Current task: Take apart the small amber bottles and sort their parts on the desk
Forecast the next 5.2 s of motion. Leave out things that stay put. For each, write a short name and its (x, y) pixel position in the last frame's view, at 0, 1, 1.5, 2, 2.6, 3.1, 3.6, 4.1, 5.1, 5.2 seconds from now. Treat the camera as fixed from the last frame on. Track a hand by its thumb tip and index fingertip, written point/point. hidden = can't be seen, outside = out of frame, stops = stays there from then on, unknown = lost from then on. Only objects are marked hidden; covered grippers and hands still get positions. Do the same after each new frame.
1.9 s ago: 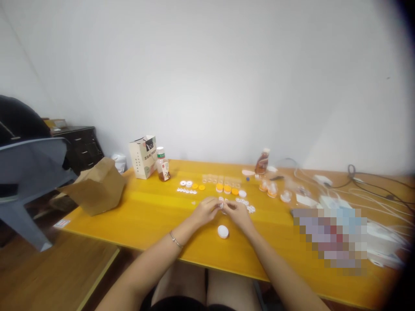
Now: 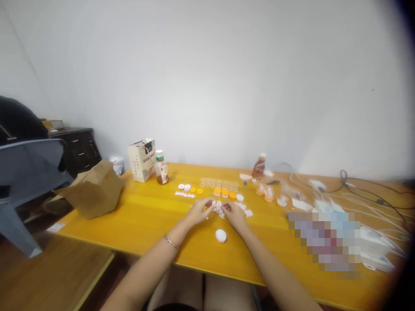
left hand: (214, 206)/(216, 202) (216, 209)/(216, 206) (213, 208)/(214, 213) (213, 209)/(214, 214) (213, 207)/(215, 212) (214, 207)/(216, 211) (213, 205)/(215, 209) (210, 201)/(211, 206) (213, 205)/(214, 210) (213, 206)/(215, 211)
right hand: (222, 206)/(222, 208) (217, 208)/(215, 209) (219, 207)/(216, 211) (219, 205)/(218, 209) (219, 205)/(217, 208) (219, 206)/(218, 207) (220, 205)/(218, 205) (221, 206)/(219, 206) (218, 211)/(214, 204) (217, 213)/(213, 206)

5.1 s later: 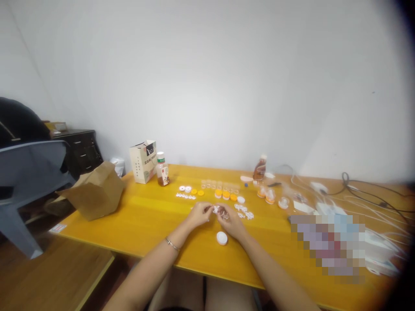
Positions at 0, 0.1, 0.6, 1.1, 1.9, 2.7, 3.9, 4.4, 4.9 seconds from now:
white round bottle base: (222, 238) (222, 238) (222, 238) (222, 238) (222, 238) (222, 234) (233, 216) (236, 196) (234, 195)
small white plastic insert: (220, 212) (220, 212) (220, 211) (244, 207) (238, 213) hidden hidden hidden hidden
left hand: (214, 208)/(215, 212) (214, 208)/(216, 213) (214, 208)/(215, 213) (211, 206)/(212, 211) (213, 209)/(212, 214) (220, 244)/(221, 233) (216, 240)/(219, 230) stops
right hand: (219, 213)/(215, 206) (218, 215)/(214, 208) (219, 212)/(217, 213) (243, 205)/(244, 211) (237, 210)/(244, 211) (223, 240)/(226, 231) (228, 220)/(227, 216) (235, 197)/(235, 198) (235, 195)/(235, 191)

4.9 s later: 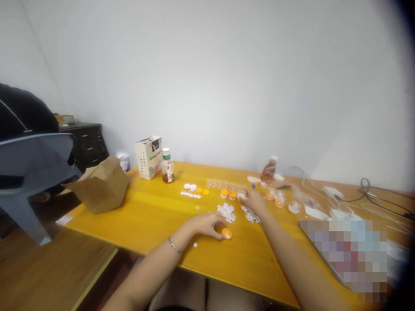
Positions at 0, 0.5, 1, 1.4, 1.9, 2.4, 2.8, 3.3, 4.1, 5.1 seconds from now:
tiny white plug: (195, 244) (195, 244) (203, 228) hidden hidden hidden hidden hidden hidden hidden
left hand: (223, 239)/(226, 229) (206, 241)/(205, 235) (202, 232)/(202, 231) (218, 226)/(220, 225) (226, 233)/(228, 239) (225, 237)/(227, 238) (213, 214)/(214, 214) (208, 214)/(210, 215) (223, 229)/(225, 228) (228, 233)/(226, 232)
right hand: (242, 196)/(242, 192) (230, 230)/(230, 225) (226, 236)/(227, 229) (225, 237)/(226, 230) (224, 238)/(229, 234) (223, 239)/(227, 235) (225, 238)/(225, 231) (225, 237)/(225, 231) (225, 238)/(225, 232) (224, 238)/(227, 234)

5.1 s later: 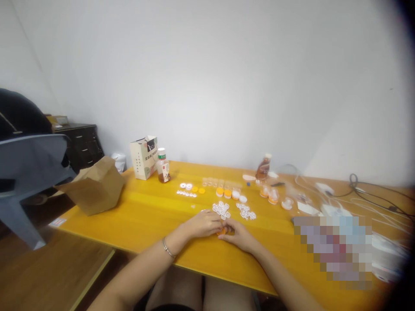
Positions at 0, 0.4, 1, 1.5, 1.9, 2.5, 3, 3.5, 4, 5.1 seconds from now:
orange plastic disc: (223, 231) (223, 231) (225, 230) (225, 229) (221, 231) (221, 230) (225, 222) (209, 197) (197, 190) (196, 188)
left hand: (222, 231)/(221, 230) (222, 231)/(220, 230) (222, 231)/(221, 230) (223, 231)/(219, 230) (203, 204)/(203, 206) (192, 205)/(189, 206) (214, 216)/(216, 215) (207, 201)/(208, 202) (195, 189)/(195, 192) (224, 235)/(225, 235)
right hand: (219, 236)/(222, 231) (220, 236)/(223, 232) (220, 234)/(223, 231) (220, 234)/(224, 231) (220, 236)/(221, 229) (220, 235)/(220, 229) (224, 226)/(223, 221) (228, 217)/(226, 212) (231, 214)/(228, 212) unknown

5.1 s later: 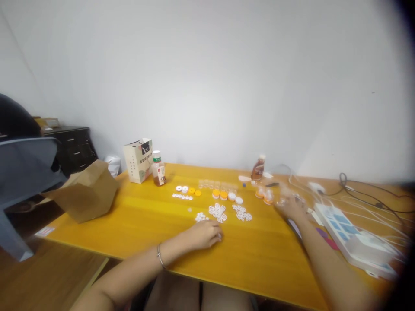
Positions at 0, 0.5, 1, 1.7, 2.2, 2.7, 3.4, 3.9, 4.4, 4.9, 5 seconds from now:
small white disc: (218, 234) (218, 234) (172, 196) stops
white round bottle base: hidden hidden (227, 228) (214, 233) (217, 230) (217, 232) stops
clear bottle cover: hidden hidden (228, 224) (216, 229) (218, 228) (217, 230) (218, 229) (218, 231) (218, 231) (226, 210) (224, 196)
left hand: (220, 238)/(221, 238) (217, 232)/(216, 232) (172, 198)/(170, 199) (202, 229)/(201, 219) (219, 241)/(214, 232) (216, 245)/(217, 234) stops

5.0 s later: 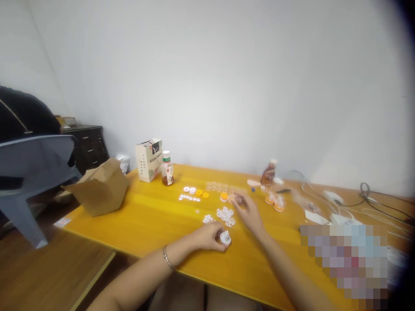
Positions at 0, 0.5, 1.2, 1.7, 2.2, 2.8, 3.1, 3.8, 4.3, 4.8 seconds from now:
clear bottle cover: (234, 200) (211, 185) stops
white plastic ring insert: (226, 235) (226, 235) (226, 234) (224, 234) (225, 236) (225, 236) (227, 225) (231, 221) (229, 211) (227, 211)
left hand: (225, 247)/(224, 237) (225, 248)/(223, 236) (225, 248)/(224, 237) (230, 251)/(223, 237) (229, 250)/(223, 239) (228, 251)/(223, 239) (230, 255)/(226, 239) (231, 255)/(225, 238) (229, 216)/(230, 210) (229, 215)/(229, 211)
right hand: (233, 200)/(233, 193) (214, 188)/(215, 183) (228, 226)/(227, 227) (224, 238)/(225, 239) (226, 237)/(226, 241) (228, 233)/(228, 237) (226, 225)/(230, 230) (229, 223)/(231, 225) (230, 212)/(228, 217) (231, 213)/(228, 218)

